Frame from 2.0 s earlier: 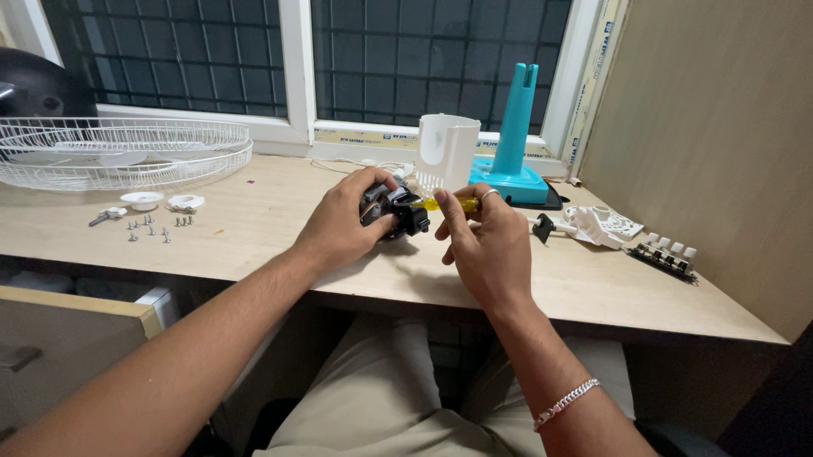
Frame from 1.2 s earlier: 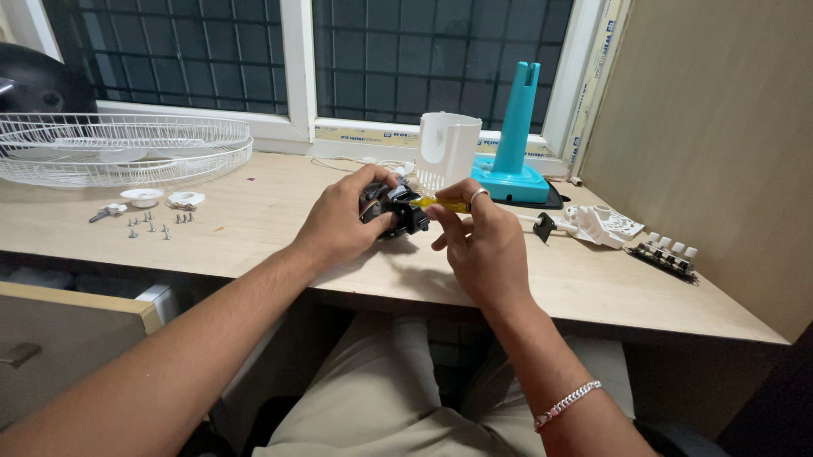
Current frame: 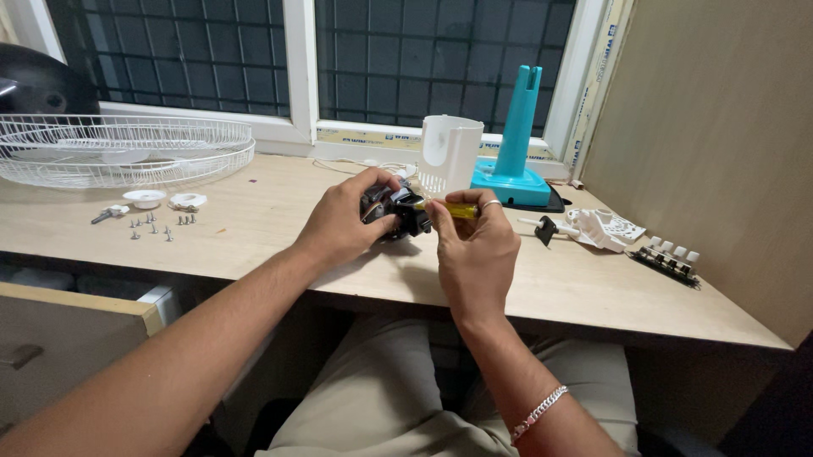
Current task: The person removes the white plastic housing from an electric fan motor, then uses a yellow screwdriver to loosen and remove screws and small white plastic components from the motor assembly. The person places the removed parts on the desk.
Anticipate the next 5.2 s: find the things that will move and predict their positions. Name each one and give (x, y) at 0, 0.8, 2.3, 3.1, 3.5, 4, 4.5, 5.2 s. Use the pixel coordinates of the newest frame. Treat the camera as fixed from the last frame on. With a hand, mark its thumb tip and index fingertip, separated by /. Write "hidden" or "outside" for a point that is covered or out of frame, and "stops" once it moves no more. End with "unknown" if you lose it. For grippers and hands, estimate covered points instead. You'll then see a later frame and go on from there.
left hand: (398, 223)/(396, 192) (396, 221)/(396, 190) (397, 236)/(397, 186) (395, 230)/(395, 188) (394, 232)/(378, 159) (395, 227)/(377, 177) (393, 222)/(384, 187) (391, 223)/(383, 187)
right hand: (432, 200)/(447, 202) (437, 211)/(438, 201) (441, 196)/(454, 191) (426, 211)/(440, 197) (434, 213)/(446, 182) (435, 207)/(442, 180) (435, 213)/(447, 179) (434, 216)/(447, 174)

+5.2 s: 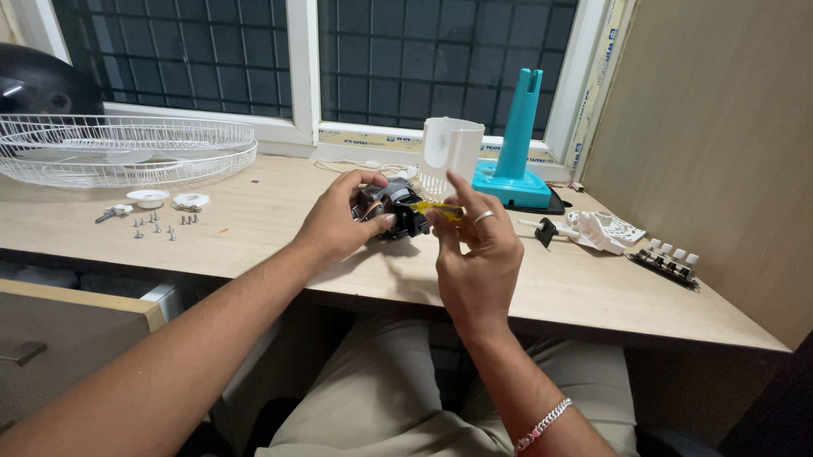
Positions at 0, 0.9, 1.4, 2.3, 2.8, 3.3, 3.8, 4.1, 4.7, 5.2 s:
yellow screwdriver: (429, 207) (429, 205) (432, 204) (471, 211) (446, 203) (440, 205) stops
left hand: (392, 224)/(384, 187) (392, 222)/(385, 188) (394, 222)/(400, 201) (396, 212)/(399, 208) (401, 222)/(405, 201) (400, 222)/(406, 202) (399, 222)/(405, 204) (398, 222)/(401, 198) (398, 221)/(403, 203) (397, 221)/(402, 206)
right hand: (434, 217)/(447, 175) (438, 213)/(454, 180) (445, 211)/(450, 193) (487, 200)/(490, 202) (465, 199)/(467, 196) (459, 203)/(462, 198) (452, 205)/(458, 195) (451, 209)/(467, 186) stops

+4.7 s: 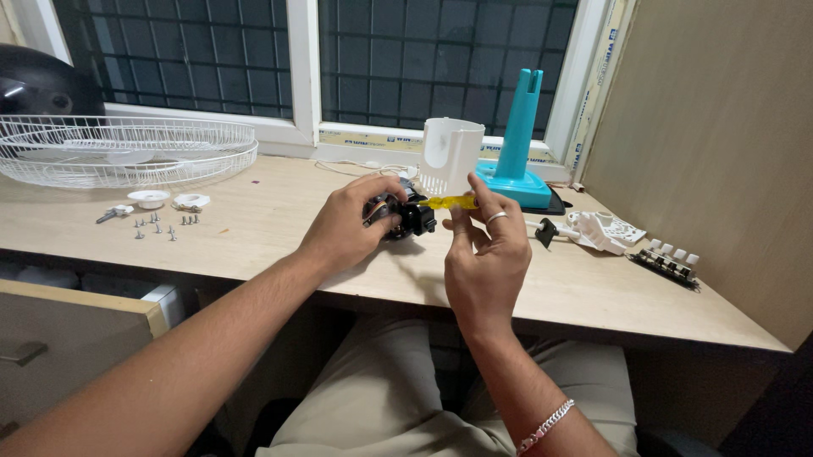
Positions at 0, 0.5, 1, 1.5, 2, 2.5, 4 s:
right hand: (456, 211)/(468, 175) (454, 210)/(468, 181) (449, 208)/(459, 179) (456, 211)/(460, 180) (449, 212)/(457, 187) (440, 211)/(447, 184) (451, 207)/(455, 183)

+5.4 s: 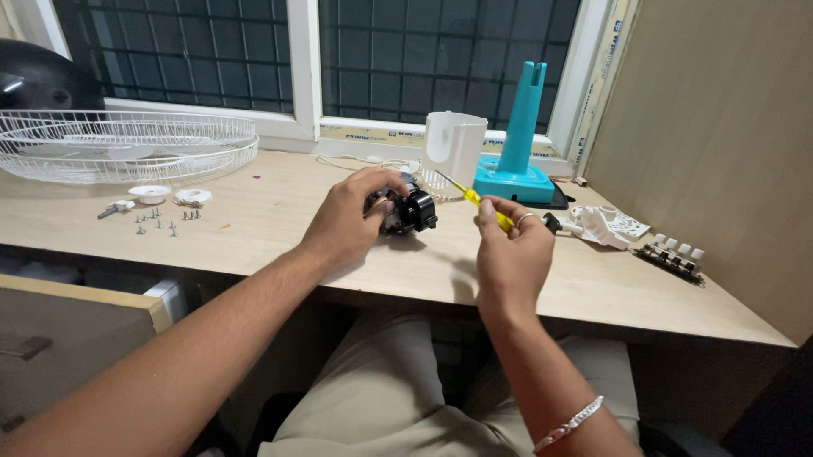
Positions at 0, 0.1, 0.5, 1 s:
yellow screwdriver: (475, 199) (484, 215) (522, 244) hidden
right hand: (486, 203)/(486, 200) (487, 212)/(496, 210) (498, 242)/(524, 249) (484, 259)/(513, 276)

